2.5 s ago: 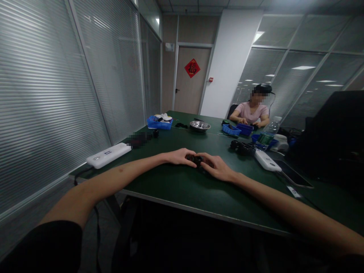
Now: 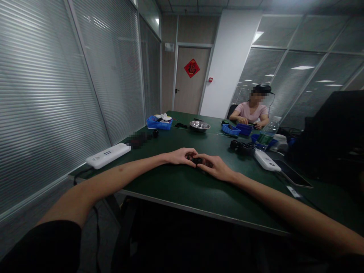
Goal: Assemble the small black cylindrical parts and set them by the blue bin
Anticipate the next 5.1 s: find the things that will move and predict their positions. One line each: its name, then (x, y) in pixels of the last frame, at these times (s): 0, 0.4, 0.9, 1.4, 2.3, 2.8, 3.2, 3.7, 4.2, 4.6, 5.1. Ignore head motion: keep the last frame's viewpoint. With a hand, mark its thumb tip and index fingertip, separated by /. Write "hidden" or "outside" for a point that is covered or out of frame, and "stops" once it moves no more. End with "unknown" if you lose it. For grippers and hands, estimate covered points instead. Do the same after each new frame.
right hand: (199, 166)/(194, 158) (199, 166)/(194, 159) (200, 167)/(193, 160) (200, 167)/(195, 161) (200, 167)/(199, 164) (200, 165)/(202, 164) (200, 164)/(201, 162) (198, 168)/(194, 155) (200, 165)/(197, 155) (204, 160)/(199, 158) (200, 166)/(195, 153)

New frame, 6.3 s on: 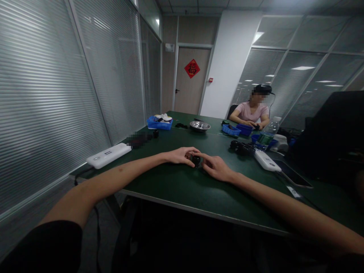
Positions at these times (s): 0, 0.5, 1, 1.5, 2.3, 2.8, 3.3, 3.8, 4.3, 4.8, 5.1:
right hand: (204, 165)/(195, 155) (208, 160)/(202, 158) (205, 165)/(196, 156) (206, 162)/(199, 155) (205, 165)/(195, 155) (206, 162)/(199, 155) (206, 162)/(198, 156) (206, 162)/(199, 155) (207, 161)/(199, 156) (204, 164)/(196, 153) (209, 160)/(202, 158)

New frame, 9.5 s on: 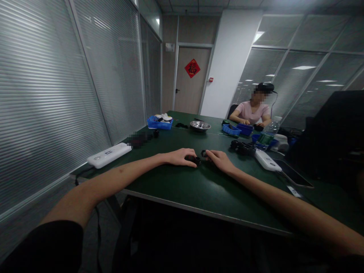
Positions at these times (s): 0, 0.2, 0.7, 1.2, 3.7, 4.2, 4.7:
black cylindrical part: (195, 161) (195, 161) (195, 160) (182, 145) (161, 135) stops
small black ring: (204, 153) (204, 153) (198, 159) hidden hidden hidden hidden
black cylindrical part: hidden hidden hidden hidden (223, 152) (200, 159) (197, 160)
left hand: (197, 167)/(197, 163) (196, 167)/(197, 163) (197, 167)/(197, 163) (186, 149)/(181, 146) unknown
right hand: (206, 151)/(205, 159) (207, 150)/(206, 160) (202, 163)/(196, 159) (202, 162)/(197, 150) (223, 151)/(226, 152) (203, 161)/(201, 158) (198, 163)/(198, 160)

